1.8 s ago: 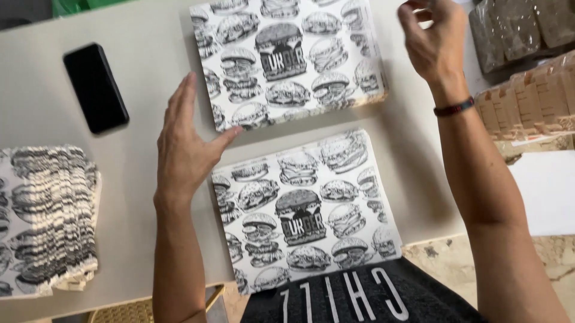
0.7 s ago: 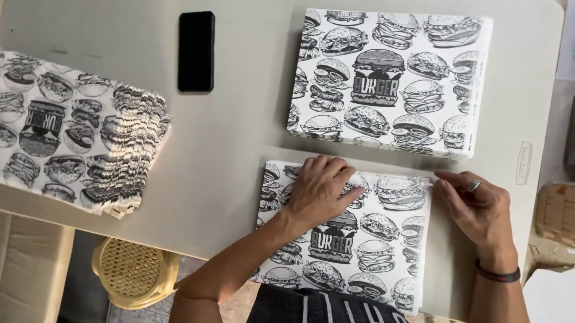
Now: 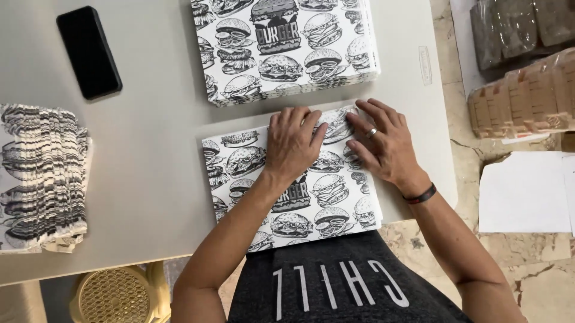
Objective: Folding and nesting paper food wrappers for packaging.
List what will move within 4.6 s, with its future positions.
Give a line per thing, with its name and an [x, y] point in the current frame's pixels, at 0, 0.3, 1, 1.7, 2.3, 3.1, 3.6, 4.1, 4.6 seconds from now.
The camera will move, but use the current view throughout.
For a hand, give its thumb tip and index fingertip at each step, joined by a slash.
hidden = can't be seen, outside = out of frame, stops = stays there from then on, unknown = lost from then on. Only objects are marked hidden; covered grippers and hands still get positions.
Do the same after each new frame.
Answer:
left hand: [326, 126]/[318, 116] [326, 127]/[322, 113] [325, 129]/[314, 143] [318, 128]/[318, 133] [324, 128]/[315, 133] [325, 124]/[313, 141] [318, 120]/[312, 148] [324, 124]/[313, 141] [308, 117]/[314, 134]
right hand: [347, 141]/[348, 113] [346, 145]/[340, 118] [361, 129]/[345, 115] [374, 121]/[353, 111] [366, 131]/[346, 114] [358, 133]/[340, 116] [372, 123]/[351, 112] [357, 133]/[341, 118] [377, 127]/[355, 110]

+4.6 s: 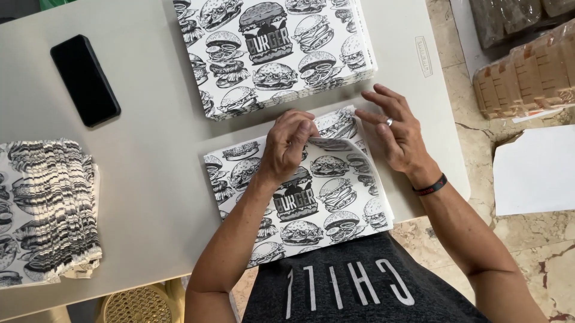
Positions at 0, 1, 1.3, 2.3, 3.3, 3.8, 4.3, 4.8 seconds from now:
left hand: [306, 123]/[315, 139] [326, 136]/[313, 150] [324, 136]/[316, 143] [324, 131]/[314, 141] [324, 132]/[308, 147] [315, 126]/[312, 137] [327, 132]/[311, 147] [320, 129]/[311, 152]
right hand: [378, 127]/[354, 111] [357, 136]/[345, 114] [365, 136]/[343, 116] [360, 136]/[340, 114] [357, 135]/[339, 119] [375, 124]/[349, 115] [359, 133]/[344, 119] [371, 127]/[349, 116]

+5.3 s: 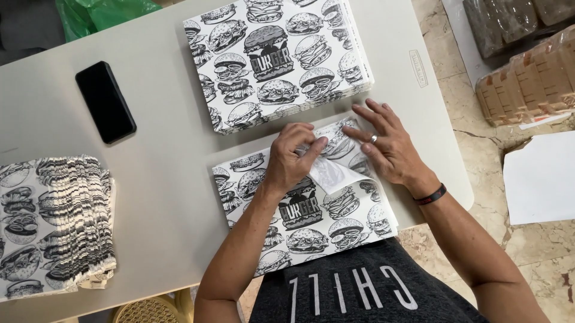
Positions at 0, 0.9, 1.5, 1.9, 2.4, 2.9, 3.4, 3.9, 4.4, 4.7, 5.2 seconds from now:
right hand: [362, 145]/[343, 129] [365, 141]/[345, 126] [362, 138]/[346, 128] [371, 138]/[350, 121] [362, 138]/[345, 128] [373, 134]/[351, 121] [358, 142]/[342, 129] [369, 133]/[350, 125] [364, 141]/[346, 127] [370, 134]/[350, 125] [358, 145]/[340, 130]

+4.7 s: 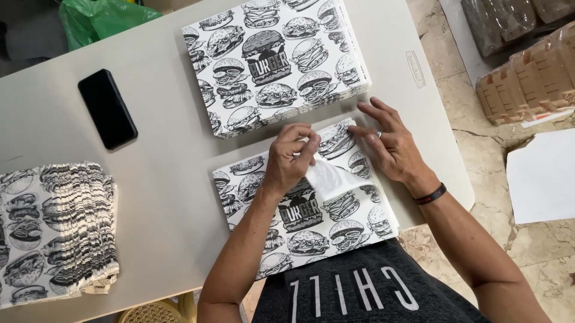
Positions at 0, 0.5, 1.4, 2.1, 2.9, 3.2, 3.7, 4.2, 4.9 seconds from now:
left hand: [319, 138]/[313, 161] [323, 140]/[313, 160] [323, 140]/[312, 158] [325, 140]/[315, 159] [326, 142]/[311, 159] [321, 139]/[319, 138] [323, 142]/[310, 165] [331, 148]/[323, 138] [325, 141]/[315, 159]
right hand: [369, 135]/[349, 126] [356, 146]/[339, 132] [357, 145]/[341, 130] [359, 139]/[342, 129] [361, 142]/[354, 132] [350, 160]/[348, 163] [358, 144]/[346, 125] [353, 149]/[336, 129] [361, 138]/[345, 127]

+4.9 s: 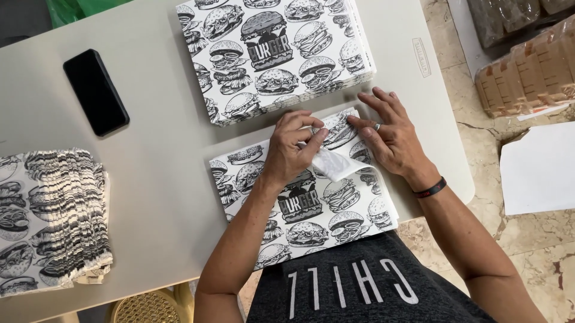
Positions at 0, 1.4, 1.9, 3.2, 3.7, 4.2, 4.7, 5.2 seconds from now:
left hand: [327, 132]/[316, 151] [326, 132]/[314, 152] [326, 133]/[313, 145] [329, 138]/[324, 130] [330, 141]/[335, 130] [333, 145]/[331, 142] [335, 146]/[334, 145] [333, 141]/[340, 128]
right hand: [365, 130]/[348, 117] [369, 124]/[350, 118] [368, 130]/[346, 115] [355, 129]/[354, 127] [354, 133]/[356, 136] [345, 143]/[350, 144] [361, 137]/[351, 131] [357, 145]/[355, 142]

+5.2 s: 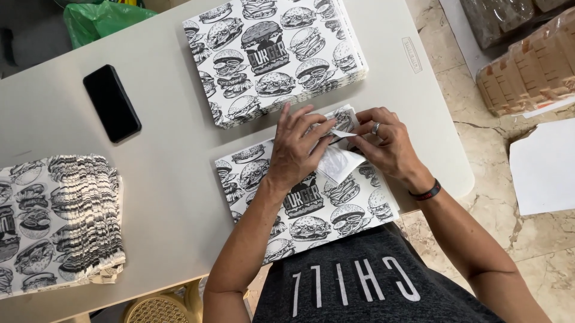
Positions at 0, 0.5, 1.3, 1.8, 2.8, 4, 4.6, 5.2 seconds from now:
left hand: [331, 136]/[336, 122] [326, 143]/[329, 142] [331, 143]/[338, 131] [326, 142]/[325, 140] [307, 124]/[316, 139] [322, 136]/[317, 149] [323, 138]/[315, 144] [327, 135]/[312, 151]
right hand: [353, 139]/[352, 136] [349, 134]/[345, 122] [346, 134]/[354, 100] [346, 131]/[351, 102] [360, 130]/[344, 129] [358, 132]/[343, 114] [366, 132]/[346, 111] [364, 127]/[346, 114]

